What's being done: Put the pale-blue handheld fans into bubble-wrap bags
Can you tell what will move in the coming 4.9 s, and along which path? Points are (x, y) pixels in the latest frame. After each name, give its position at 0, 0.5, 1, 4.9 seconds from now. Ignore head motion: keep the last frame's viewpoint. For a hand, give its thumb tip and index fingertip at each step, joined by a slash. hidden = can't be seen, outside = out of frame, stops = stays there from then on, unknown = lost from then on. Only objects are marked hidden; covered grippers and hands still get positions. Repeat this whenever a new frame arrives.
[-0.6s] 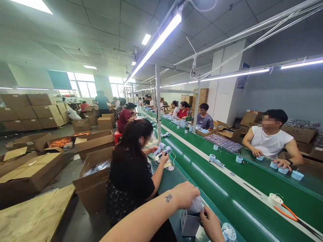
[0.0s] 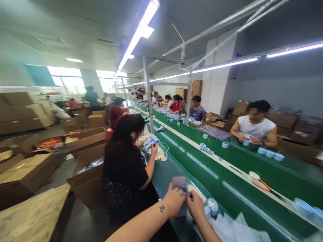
white product box: (179, 196) (211, 170) hidden (272, 199)
pale-blue handheld fan: (210, 208) (210, 208) (208, 202) hidden
left hand: (179, 206)/(181, 200) (178, 185)/(176, 185) (200, 211)/(199, 206) outside
right hand: (188, 196)/(186, 198) (225, 174)/(223, 174) unknown

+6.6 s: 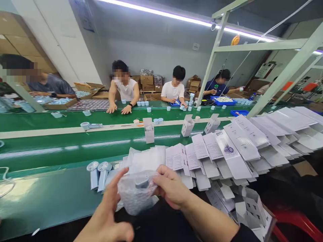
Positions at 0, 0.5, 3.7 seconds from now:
pale-blue handheld fan: (137, 188) (135, 198) hidden
white product box: (174, 160) (175, 160) (128, 134)
left hand: (132, 207)/(128, 176) (134, 190)/(129, 180) (93, 183)/(90, 184)
right hand: (148, 185)/(154, 186) (176, 177)/(174, 177) (127, 140)/(136, 129)

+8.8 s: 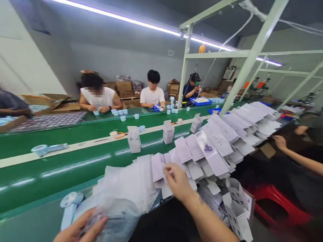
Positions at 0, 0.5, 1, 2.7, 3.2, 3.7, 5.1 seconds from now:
white product box: (171, 163) (177, 160) (133, 154) hidden hidden (110, 140) (131, 135)
pale-blue handheld fan: (70, 208) (70, 208) (70, 208) (70, 208) (70, 208) (58, 213) (132, 200)
right hand: (164, 175)/(161, 173) (183, 166)/(184, 168) (145, 150)/(141, 149) unknown

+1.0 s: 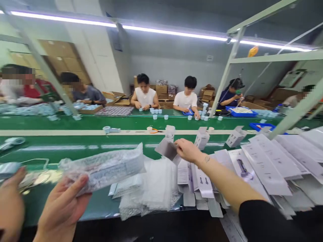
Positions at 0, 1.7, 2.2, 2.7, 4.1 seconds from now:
white product box: (169, 150) hidden hidden (150, 133) (167, 133)
pale-blue handheld fan: (114, 182) (114, 182) (114, 182) (113, 176) (163, 191)

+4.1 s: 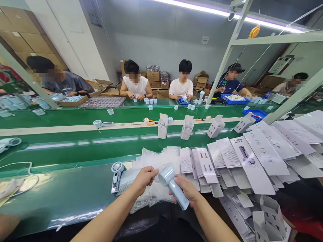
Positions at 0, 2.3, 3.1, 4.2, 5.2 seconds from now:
pale-blue handheld fan: (174, 186) (172, 179) (168, 159) (156, 138) hidden
bubble-wrap bag: (160, 169) (168, 167) (164, 158) (149, 141) hidden
white product box: (186, 163) (186, 163) (186, 163) (154, 160) (151, 156)
left hand: (159, 171)/(155, 176) (160, 176)/(167, 172) (169, 159)/(161, 152) (148, 150)/(131, 136) (156, 161)/(156, 162)
right hand: (173, 179)/(169, 178) (178, 177)/(179, 176) (188, 153)/(184, 150) (169, 146)/(169, 146) (161, 155)/(162, 156)

